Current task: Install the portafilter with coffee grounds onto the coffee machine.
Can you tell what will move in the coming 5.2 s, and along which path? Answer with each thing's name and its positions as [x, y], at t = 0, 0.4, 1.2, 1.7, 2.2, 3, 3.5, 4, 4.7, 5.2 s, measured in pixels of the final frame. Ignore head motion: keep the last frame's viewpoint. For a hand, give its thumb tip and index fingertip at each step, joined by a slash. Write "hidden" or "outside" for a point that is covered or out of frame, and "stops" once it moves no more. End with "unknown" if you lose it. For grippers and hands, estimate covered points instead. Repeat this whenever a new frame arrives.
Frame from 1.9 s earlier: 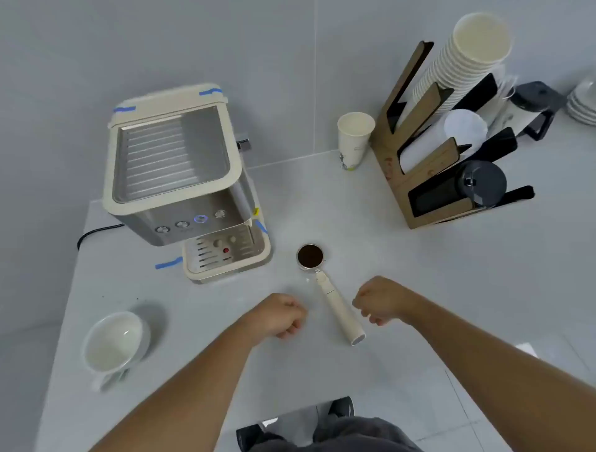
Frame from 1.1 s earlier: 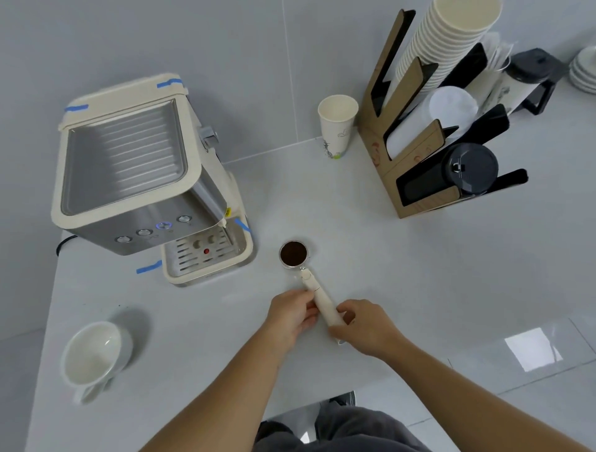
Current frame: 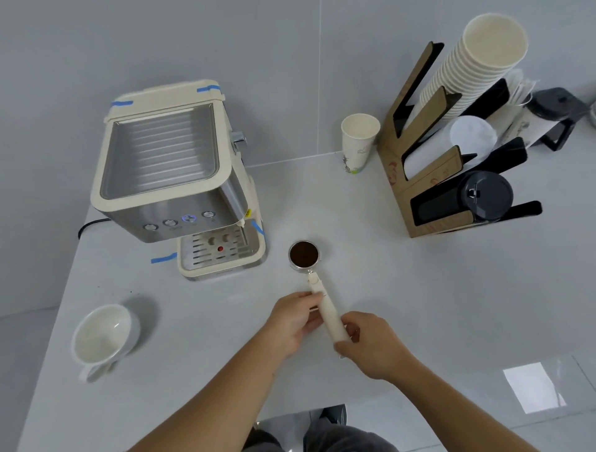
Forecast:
portafilter with cream handle: [320, 293] [307, 297] [234, 315] [224, 324] [222, 307] [211, 282] [210, 264] [205, 254] [187, 254] [165, 253]
left hand: [324, 298]/[326, 298] [311, 299]/[311, 296] [235, 319]/[238, 316] [225, 332]/[229, 325] [208, 326]/[211, 307] [147, 169]/[160, 149] [188, 164]/[197, 128] stops
right hand: [337, 344]/[344, 336] [325, 348]/[325, 336] [243, 363]/[241, 350] [223, 384]/[224, 367] [219, 359]/[215, 347] [203, 329]/[205, 313] [198, 310]/[200, 295] [197, 296]/[189, 274] [156, 284]/[167, 263] [124, 266]/[149, 253]

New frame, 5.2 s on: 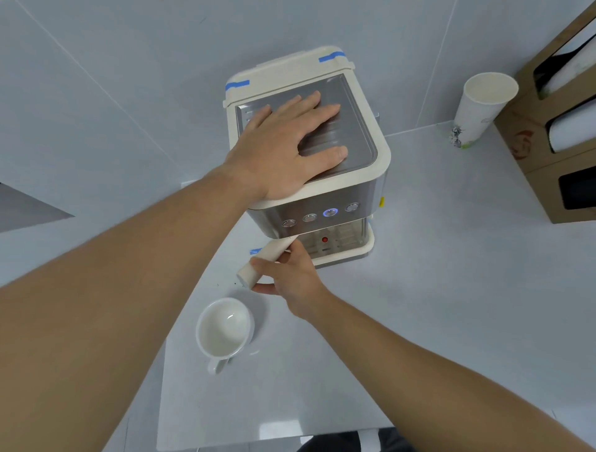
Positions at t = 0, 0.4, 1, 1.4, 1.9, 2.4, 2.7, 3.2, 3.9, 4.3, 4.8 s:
portafilter with cream handle: [278, 247] [273, 246] [260, 243] [253, 235] [291, 250] [303, 250] [318, 249] [327, 247] [331, 242] stops
left hand: [341, 147]/[337, 102] [341, 147]/[336, 103] [343, 148]/[337, 103] [342, 147]/[336, 103] [342, 149]/[338, 104] [342, 148]/[337, 103] [341, 149]/[338, 104] [340, 152]/[338, 106] [342, 150]/[338, 103] [341, 148]/[338, 103] [338, 152]/[318, 146]
right hand: [249, 263]/[265, 247] [244, 259]/[263, 243] [238, 251]/[257, 238] [229, 240]/[250, 227] [267, 278]/[273, 252] [274, 271]/[286, 265] [301, 283]/[307, 273] [317, 285]/[321, 275] [323, 281]/[326, 270] [321, 278]/[323, 269] [344, 280]/[330, 266]

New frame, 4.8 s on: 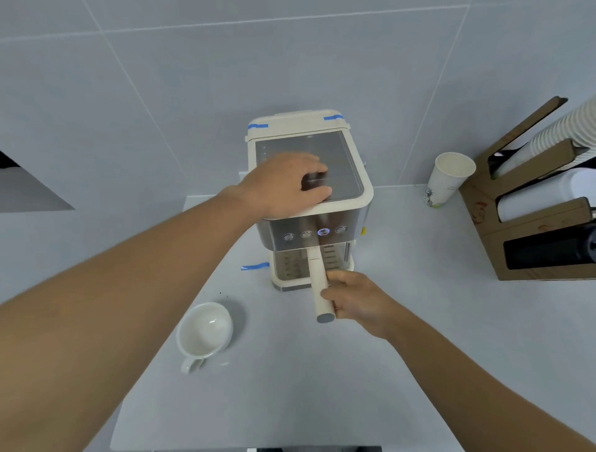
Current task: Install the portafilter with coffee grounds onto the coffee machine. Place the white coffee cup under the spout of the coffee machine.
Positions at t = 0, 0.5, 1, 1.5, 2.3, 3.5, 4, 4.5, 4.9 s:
white ceramic coffee cup: [205, 330] [205, 330] [205, 330] [205, 330] [195, 330] [301, 353] [331, 322] [322, 288] [311, 267]
left hand: [332, 188]/[317, 182] [251, 247]/[262, 251] [187, 378]/[203, 376] [147, 390]/[160, 390] [176, 338]/[188, 334] [279, 359]/[287, 362] [309, 328]/[318, 331] [300, 295]/[306, 295] [289, 271]/[294, 273]
right hand: [322, 296]/[311, 282] [354, 296]/[342, 295] [332, 335]/[321, 337] [259, 344]/[254, 346] [220, 331]/[216, 319] [327, 353]/[321, 341] [354, 319]/[349, 313] [345, 292]/[341, 284] [333, 280]/[326, 268]

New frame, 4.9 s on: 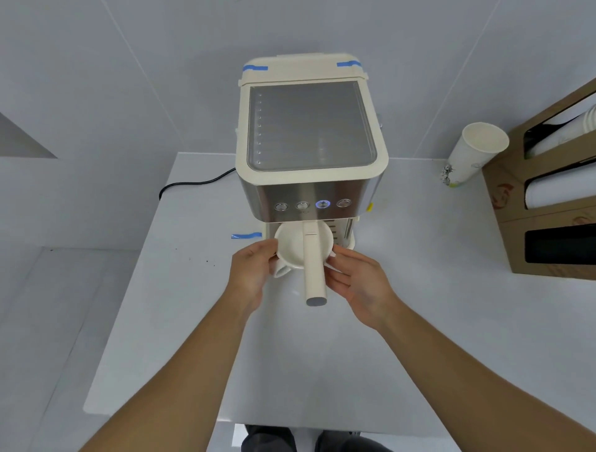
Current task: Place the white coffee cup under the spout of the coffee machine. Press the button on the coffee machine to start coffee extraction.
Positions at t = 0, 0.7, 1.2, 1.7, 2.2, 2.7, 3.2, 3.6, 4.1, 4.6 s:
white ceramic coffee cup: [304, 243] [305, 235] [306, 235] [304, 232] [303, 229] [301, 234] stops
left hand: [281, 245]/[286, 248] [280, 236]/[284, 233] [276, 250]/[276, 255] [278, 244]/[278, 249] [278, 239]/[279, 244] [266, 254]/[271, 261] [228, 217]/[231, 206] [262, 180]/[266, 139] [277, 189]/[279, 141] [275, 191]/[276, 144]
right hand: [329, 259]/[322, 245] [327, 251]/[319, 239] [335, 244]/[325, 241] [332, 237]/[322, 233] [332, 236]/[323, 231] [342, 249]/[333, 248] [373, 205]/[363, 203] [343, 165]/[330, 132] [328, 207]/[322, 159] [323, 207]/[323, 159]

